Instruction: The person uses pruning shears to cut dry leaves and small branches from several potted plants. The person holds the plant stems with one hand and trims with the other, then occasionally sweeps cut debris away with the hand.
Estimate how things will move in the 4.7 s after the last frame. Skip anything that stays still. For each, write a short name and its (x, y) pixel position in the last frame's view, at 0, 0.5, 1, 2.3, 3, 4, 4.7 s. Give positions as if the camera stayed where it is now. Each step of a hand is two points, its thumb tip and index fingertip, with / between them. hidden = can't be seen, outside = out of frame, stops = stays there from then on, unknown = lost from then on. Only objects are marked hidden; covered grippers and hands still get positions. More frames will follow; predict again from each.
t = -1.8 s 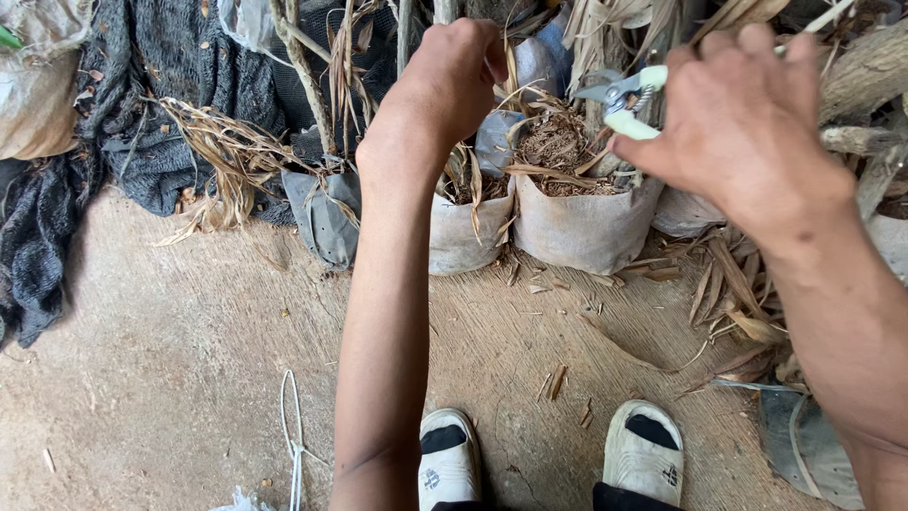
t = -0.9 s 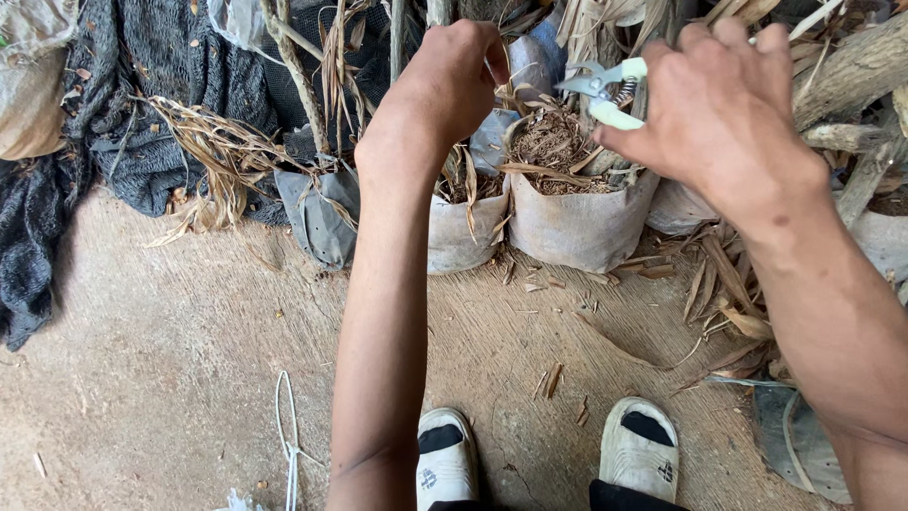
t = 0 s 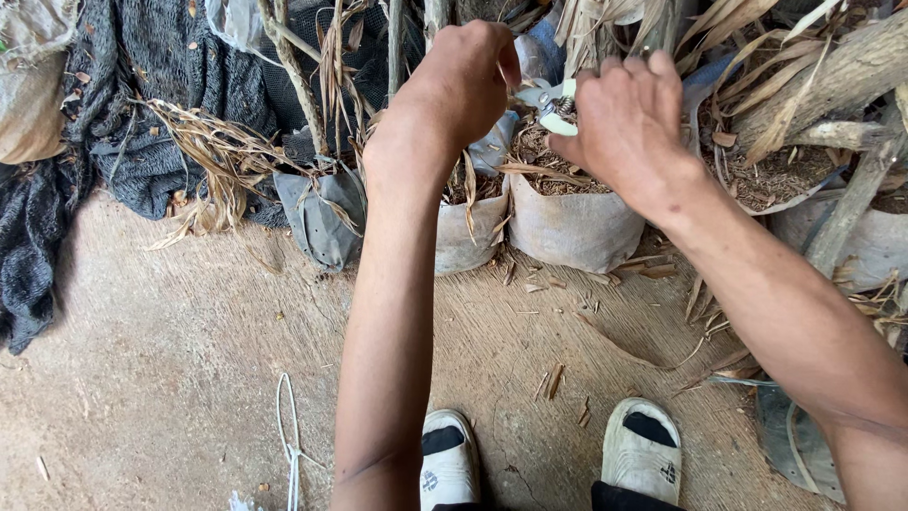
pale green pruning shears: (559, 105) (598, 96) (560, 103) (582, 113) (584, 153) (569, 138) (592, 163)
left hand: (492, 70)/(515, 73) (485, 73)/(516, 71) (495, 82)/(517, 79) (496, 87)/(521, 84) (507, 85)/(525, 83) (507, 78)/(521, 79) (516, 21)/(535, 15)
right hand: (559, 142)/(614, 115) (589, 133)/(669, 124) (554, 144)/(614, 109) (576, 131)/(634, 133) (614, 178)/(637, 133) (562, 164)/(621, 160) (618, 138)/(556, 184)

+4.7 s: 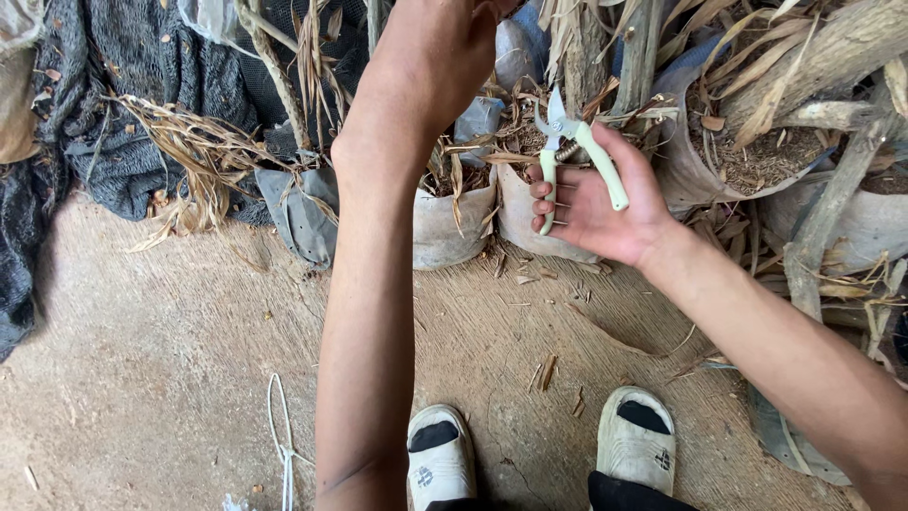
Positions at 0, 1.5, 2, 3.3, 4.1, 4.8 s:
pale green pruning shears: (570, 150) (555, 136) (575, 174) (571, 153) (579, 162) (587, 181)
left hand: (483, 3)/outside (530, 34)/(549, 33) (536, 36)/(549, 30) (539, 48)/(552, 38) (541, 48)/(552, 40) (539, 47)/(548, 46)
right hand: (595, 124)/(535, 174) (564, 128)/(539, 162) (582, 176)/(544, 196) (581, 137)/(551, 175) (584, 137)/(552, 180) (588, 159)/(568, 201)

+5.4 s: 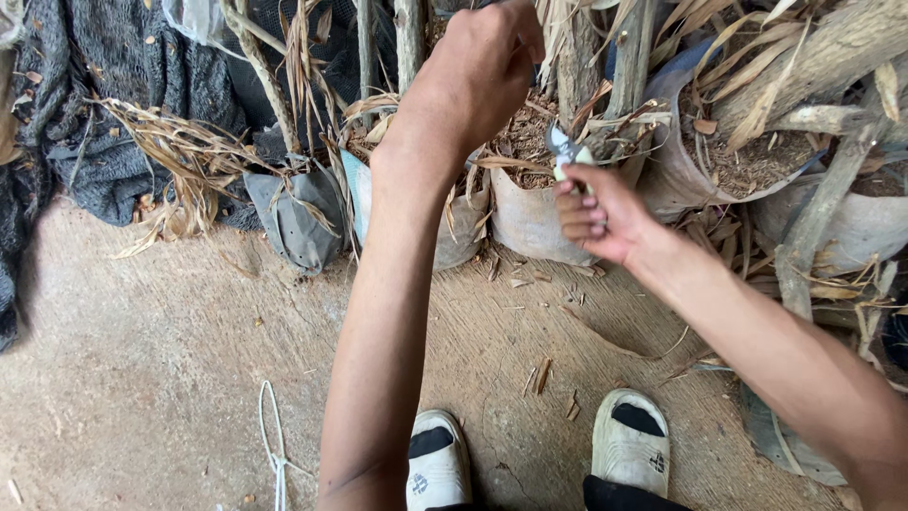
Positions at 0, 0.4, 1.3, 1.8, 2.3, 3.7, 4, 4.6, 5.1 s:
pale green pruning shears: (572, 162) (543, 204) (761, 6) (721, 39) (661, 52) (634, 23) (641, 17) (637, 29) (630, 24)
left hand: (518, 47)/(533, 42) outside (580, 45)/(578, 44) (547, 47)/(546, 43) (525, 32)/(529, 31) (513, 23)/(522, 6) (520, 10)/outside outside outside
right hand: (557, 163)/(568, 187) (545, 233)/(567, 231) (721, 68)/(753, 29) (698, 98)/(735, 52) (645, 119)/(697, 46) (616, 79)/(661, 25) (616, 70)/(647, 38) (620, 77)/(633, 65) (626, 71)/(637, 84)

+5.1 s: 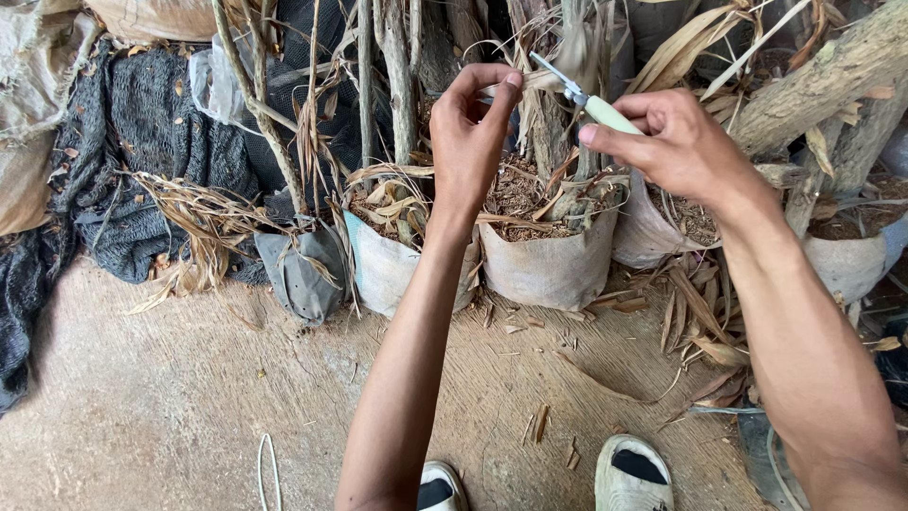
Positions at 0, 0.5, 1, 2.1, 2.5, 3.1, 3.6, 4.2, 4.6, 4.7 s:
pale green pruning shears: (593, 106) (649, 106) (598, 86) (585, 87) (598, 97) (629, 84) (610, 89) (633, 72) (648, 55) (652, 59)
dry grey-brown leaf: (553, 77) (567, 65) (545, 43) (544, 45) hidden hidden hidden hidden hidden hidden
left hand: (511, 77)/(514, 77) (514, 98)/(500, 67) (506, 89)/(495, 65) (499, 86)/(483, 69) (498, 85)/(483, 68) (498, 86)/(484, 71) (495, 86)/(482, 70) (499, 85)/(489, 69) stops
right hand: (592, 143)/(604, 152) (639, 141)/(654, 135) (592, 115)/(599, 116) (575, 114)/(595, 109) (589, 129)/(610, 145) (623, 103)/(619, 123) (608, 120)/(627, 141) (616, 98)/(645, 92) (624, 78)/(647, 95) (627, 84)/(651, 97)

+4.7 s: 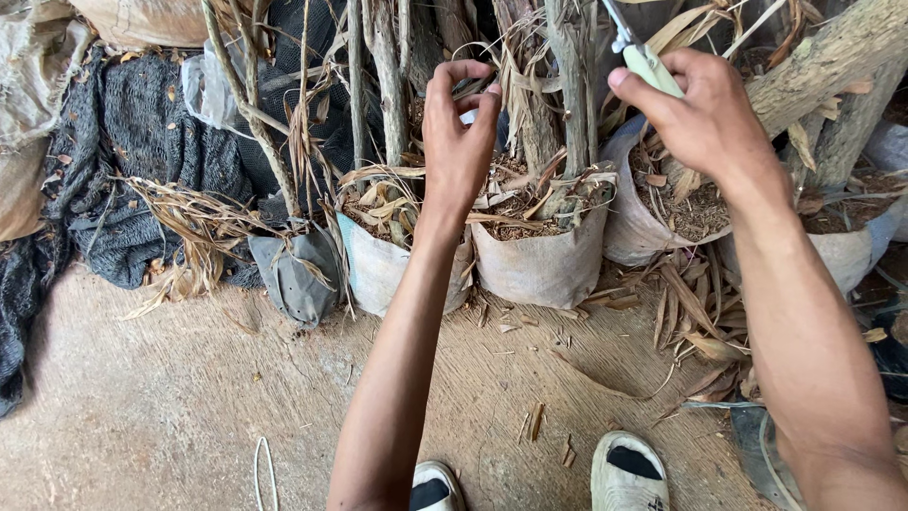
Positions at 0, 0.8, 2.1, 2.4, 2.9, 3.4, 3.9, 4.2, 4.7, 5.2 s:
pale green pruning shears: (640, 60) (607, 49) (631, 67) (631, 55) (618, 32) (643, 64) (654, 74) (596, 67) (633, 68) (607, 107)
left hand: (492, 88)/(482, 72) (495, 90)/(485, 74) (490, 94)/(481, 82) (490, 94)/(482, 83) (483, 91)/(477, 77) (484, 87)/(478, 76) (482, 85)/(473, 68) (526, 105)/(517, 91) (401, 78)/(392, 66) (491, 74)/(480, 55)
right hand: (616, 84)/(640, 97) (598, 73)/(606, 106) (616, 82)/(633, 96) (613, 85)/(663, 50) (603, 62)/(654, 10) (627, 90)/(667, 60) (658, 79)/(618, 94) (630, 67)/(556, 72) (686, 29)/(570, 95) (662, 78)/(544, 139)

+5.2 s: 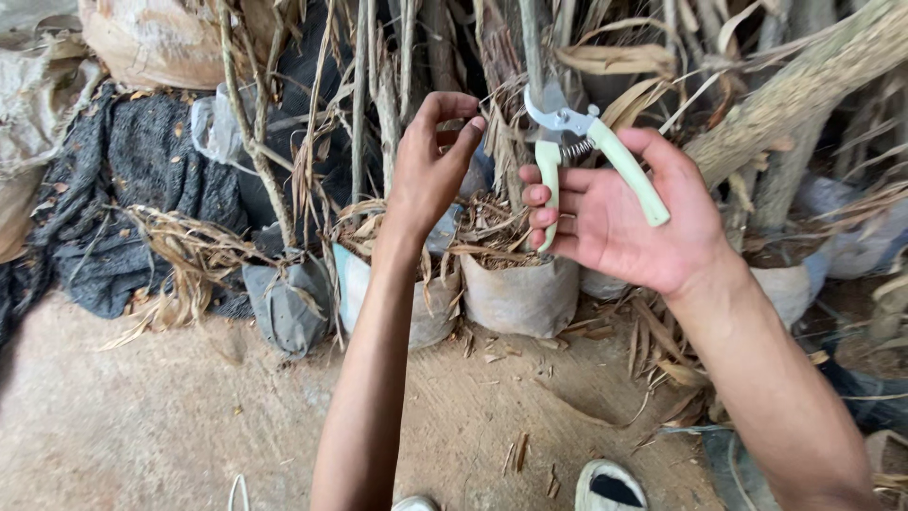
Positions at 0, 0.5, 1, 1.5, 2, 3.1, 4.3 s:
pale green pruning shears: (577, 150) outside hidden (769, 83) (786, 84) (693, 103) (684, 121)
left hand: (479, 121)/(469, 105) (570, 74)/(563, 47) (624, 95)/(616, 56) (669, 114)/(666, 69) (683, 121)/(677, 85) (680, 90)/(670, 58) (634, 124)/(591, 60)
right hand: (620, 129)/(526, 175) outside/(687, 41) unknown

